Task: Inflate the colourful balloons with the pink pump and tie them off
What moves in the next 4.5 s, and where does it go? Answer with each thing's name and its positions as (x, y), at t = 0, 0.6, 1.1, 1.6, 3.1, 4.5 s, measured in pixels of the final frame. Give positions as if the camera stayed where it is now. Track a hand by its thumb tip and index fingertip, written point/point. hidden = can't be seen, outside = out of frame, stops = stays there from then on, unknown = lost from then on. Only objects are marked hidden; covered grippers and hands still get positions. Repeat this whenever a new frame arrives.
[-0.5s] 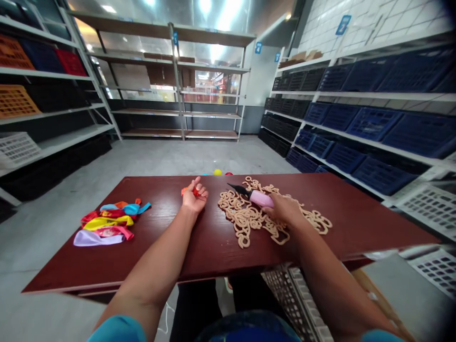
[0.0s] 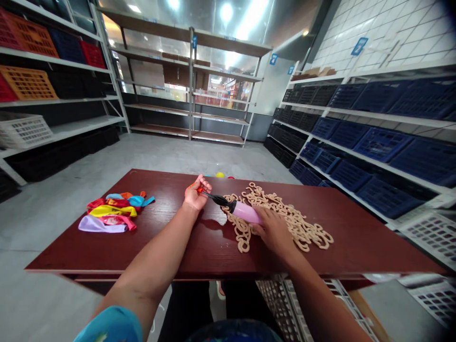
orange printed balloon: (199, 190) (185, 195) (170, 189) (177, 188) (179, 70) (149, 125)
pink hand pump: (247, 213) (235, 209) (225, 200) (227, 199) (243, 184) (239, 193)
left hand: (201, 180)/(201, 175) (202, 180)/(200, 179) (186, 176)/(189, 175) (197, 177)/(196, 173) (202, 111)/(206, 108) (194, 143)/(190, 145)
right hand: (255, 223)/(253, 207) (241, 219)/(241, 204) (227, 208)/(232, 193) (229, 212)/(233, 197) (236, 198)/(243, 189) (234, 203)/(238, 194)

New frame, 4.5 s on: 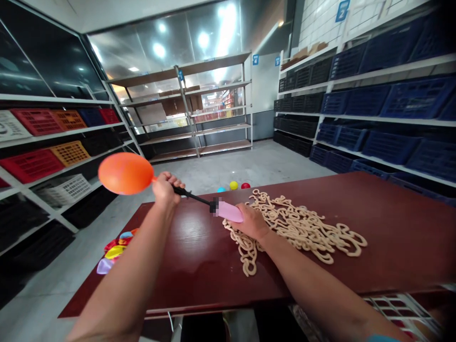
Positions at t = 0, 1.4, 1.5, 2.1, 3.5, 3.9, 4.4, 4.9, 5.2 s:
orange printed balloon: (126, 174) (148, 166) (125, 150) (155, 132) (128, 155) (96, 132) (147, 154) (97, 134) (163, 150)
left hand: (173, 175)/(169, 178) (193, 171)/(191, 176) (179, 162)/(176, 166) (203, 161)/(199, 163) (187, 167)/(183, 168) (173, 153)/(168, 153) (197, 172)/(193, 173) (176, 156)/(172, 156) (205, 176)/(201, 177)

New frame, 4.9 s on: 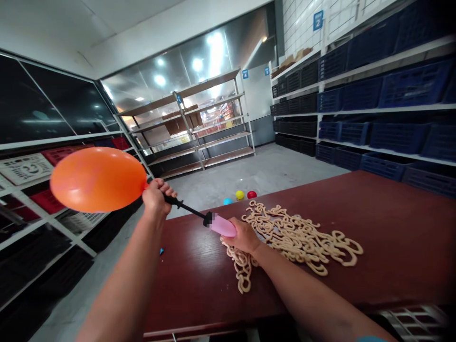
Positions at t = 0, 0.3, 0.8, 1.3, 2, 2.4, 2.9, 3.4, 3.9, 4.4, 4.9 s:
orange printed balloon: (98, 180) (154, 181) (59, 182) (148, 186) (94, 177) (140, 195) (62, 191) (149, 193) (75, 192) (151, 186) (68, 194)
left hand: (165, 184)/(161, 185) (193, 198)/(190, 200) (146, 189)/(140, 190) (193, 198)/(191, 200) (166, 191)/(161, 193) (187, 203)/(184, 205) (149, 193)/(144, 195) (190, 199)/(188, 204) (151, 190)/(146, 194) (192, 197)/(190, 202) (153, 192)/(149, 193)

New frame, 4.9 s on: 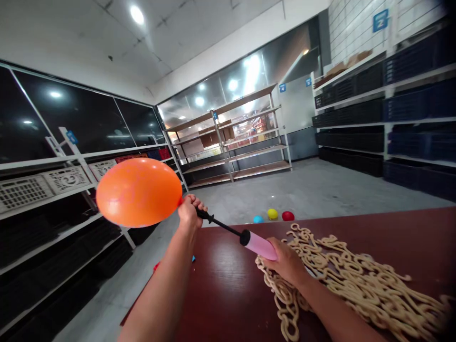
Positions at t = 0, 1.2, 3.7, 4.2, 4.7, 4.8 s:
orange printed balloon: (140, 193) (179, 203) hidden (223, 205) (242, 221) (245, 218)
pink hand pump: (260, 245) (259, 245) (286, 272) stops
left hand: (197, 199)/(193, 200) (219, 215)/(217, 215) unknown
right hand: (266, 255)/(266, 244) (268, 255)/(271, 246) (263, 262)/(265, 260) (265, 254)/(266, 259) (263, 251)/(260, 252) (259, 257)/(255, 252)

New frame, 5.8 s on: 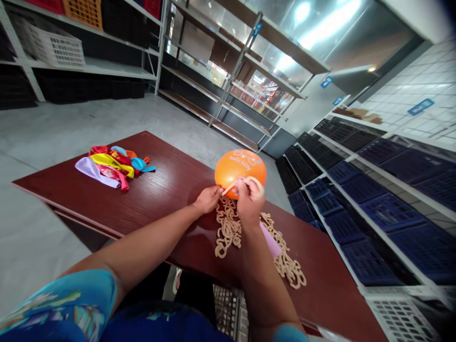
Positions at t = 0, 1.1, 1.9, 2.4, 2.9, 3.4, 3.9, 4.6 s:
orange printed balloon: (240, 171) (251, 167) (231, 163) (226, 166) (226, 167) (227, 166) (226, 166) (218, 162)
short beige cord piece: (235, 183) hidden (218, 193) (217, 193) (219, 196) stops
left hand: (224, 191)/(222, 197) (218, 187)/(214, 188) (216, 186)/(215, 195) (216, 189)/(216, 197) (218, 191)/(217, 199) (217, 187)/(217, 194) (215, 190)/(216, 197) (224, 191)/(219, 197)
right hand: (239, 181)/(237, 177) (220, 190)/(215, 190) (219, 194)/(215, 192) (218, 194)/(219, 193) (221, 192)/(221, 196) (226, 190)/(221, 191) (219, 191)/(218, 192) (225, 190)/(225, 192)

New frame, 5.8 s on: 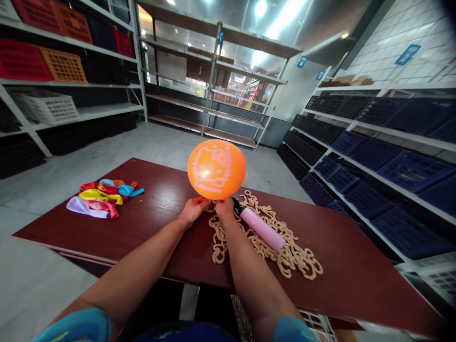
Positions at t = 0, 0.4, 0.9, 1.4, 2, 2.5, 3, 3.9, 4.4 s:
orange printed balloon: (217, 169) (211, 169) (219, 156) hidden hidden hidden hidden hidden hidden
pink hand pump: (261, 228) (261, 228) (261, 228) (261, 228) (261, 228) (261, 228) (261, 228) (250, 222) (231, 224)
bright blue balloon: (129, 191) (129, 191) (129, 191) hidden hidden (201, 207) (207, 197) (181, 187) (180, 186)
short beige cord piece: (210, 208) (206, 205) (209, 188) stops
left hand: (211, 200)/(208, 207) (206, 192)/(205, 197) (217, 174)/(210, 174) (151, 183)/(150, 184) (147, 187)/(148, 188) (204, 195)/(203, 190) (197, 184)/(211, 202) (192, 185)/(192, 181) (193, 184)/(192, 180)
right hand: (216, 196)/(217, 192) (215, 194)/(215, 196) (214, 196)/(215, 195) (213, 197)/(213, 196) (211, 197)/(211, 195) (206, 197)/(205, 192) (209, 201)/(202, 196) (251, 235)/(258, 221) (237, 237)/(243, 222)

